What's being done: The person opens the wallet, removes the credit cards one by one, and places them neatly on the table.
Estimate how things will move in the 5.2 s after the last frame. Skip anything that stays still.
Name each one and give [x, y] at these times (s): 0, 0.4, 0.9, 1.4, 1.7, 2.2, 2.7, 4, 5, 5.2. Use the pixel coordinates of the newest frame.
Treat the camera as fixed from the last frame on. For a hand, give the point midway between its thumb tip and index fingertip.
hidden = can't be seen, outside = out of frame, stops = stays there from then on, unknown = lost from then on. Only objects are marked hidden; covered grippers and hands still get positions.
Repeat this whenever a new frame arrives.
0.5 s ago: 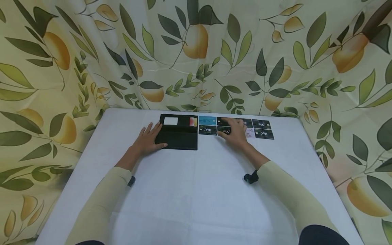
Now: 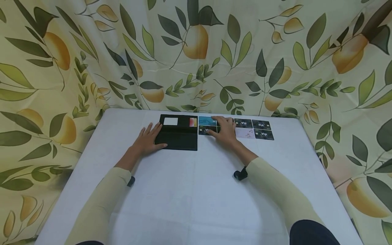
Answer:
white card with red circles: [192, 122] [192, 122] [192, 122] [192, 122] [192, 122] [192, 122] [192, 123] [194, 123] [201, 124] [202, 124]
right hand: [216, 123] [209, 123] [204, 122] [201, 121] [200, 120] [199, 121] [198, 121] [199, 121] [212, 123] [214, 124]

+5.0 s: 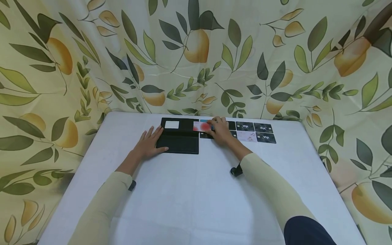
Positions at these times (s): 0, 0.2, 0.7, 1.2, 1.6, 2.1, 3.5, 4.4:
white card with red circles: [202, 127] [203, 127] [207, 131] [208, 136] [209, 139] [209, 143] stops
right hand: [214, 126] [215, 127] [217, 131] [219, 135] [219, 139] [220, 143] stops

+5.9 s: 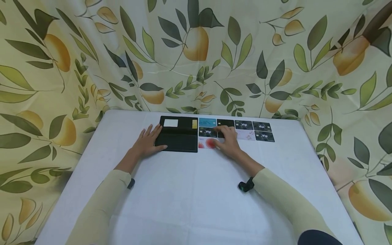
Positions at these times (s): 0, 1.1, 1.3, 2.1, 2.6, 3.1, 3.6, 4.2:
right hand: [218, 134] [205, 124] stops

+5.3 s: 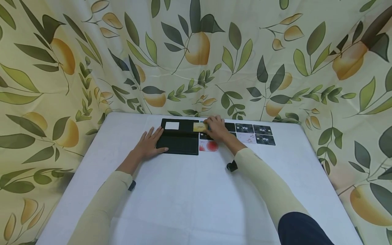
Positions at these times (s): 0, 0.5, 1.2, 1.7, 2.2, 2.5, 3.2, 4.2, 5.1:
gold card: [200, 127] [203, 128] [208, 132] [211, 135] [216, 139] [219, 142] [224, 145] [228, 147] [228, 147]
right hand: [210, 126] [215, 127] [219, 131] [222, 135] [227, 138] [230, 141] [236, 145] [240, 147] [240, 146]

